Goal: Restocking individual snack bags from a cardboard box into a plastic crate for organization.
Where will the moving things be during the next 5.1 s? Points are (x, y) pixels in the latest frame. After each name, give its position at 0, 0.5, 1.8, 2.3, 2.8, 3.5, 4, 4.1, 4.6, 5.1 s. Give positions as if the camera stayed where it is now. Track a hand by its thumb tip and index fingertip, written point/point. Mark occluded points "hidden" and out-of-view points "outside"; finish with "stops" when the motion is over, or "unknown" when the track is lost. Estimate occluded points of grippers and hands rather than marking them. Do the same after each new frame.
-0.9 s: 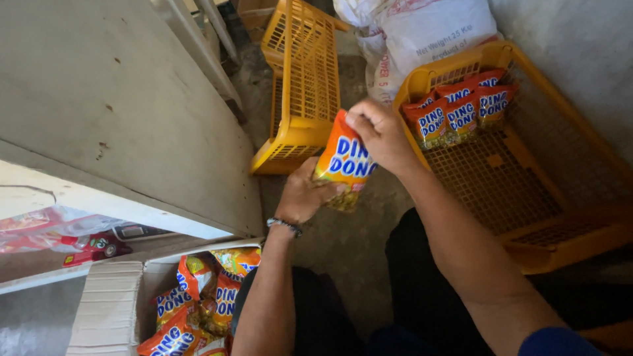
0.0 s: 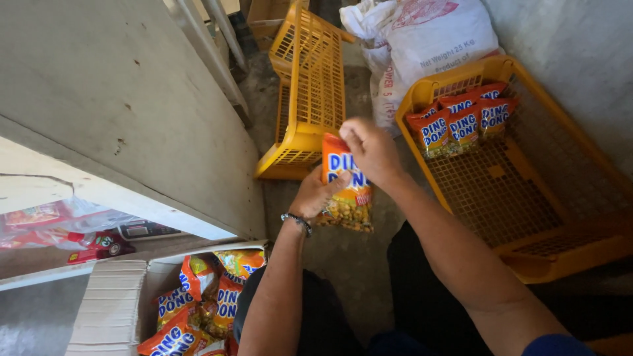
orange Ding Dong snack bags: (347, 184) (326, 161) (344, 151) (344, 152) (344, 146) (339, 151) (337, 152) (336, 154) (334, 156) (329, 157)
left hand: (347, 175)/(347, 167) (319, 158)/(319, 144) (348, 195)/(340, 162) (350, 197)/(342, 165) (347, 197)/(338, 158) (318, 161)/(327, 154) (305, 154)/(323, 151) (309, 155)/(326, 149) (318, 158)/(326, 148) (323, 158)/(326, 147)
right hand: (342, 132)/(344, 130) (323, 145)/(330, 129) (359, 114)/(353, 120) (357, 114)/(352, 120) (362, 111)/(356, 114) (353, 118)/(351, 118) (356, 117)/(352, 119) (355, 117)/(352, 122) (355, 119)/(349, 122) (346, 126)/(342, 124)

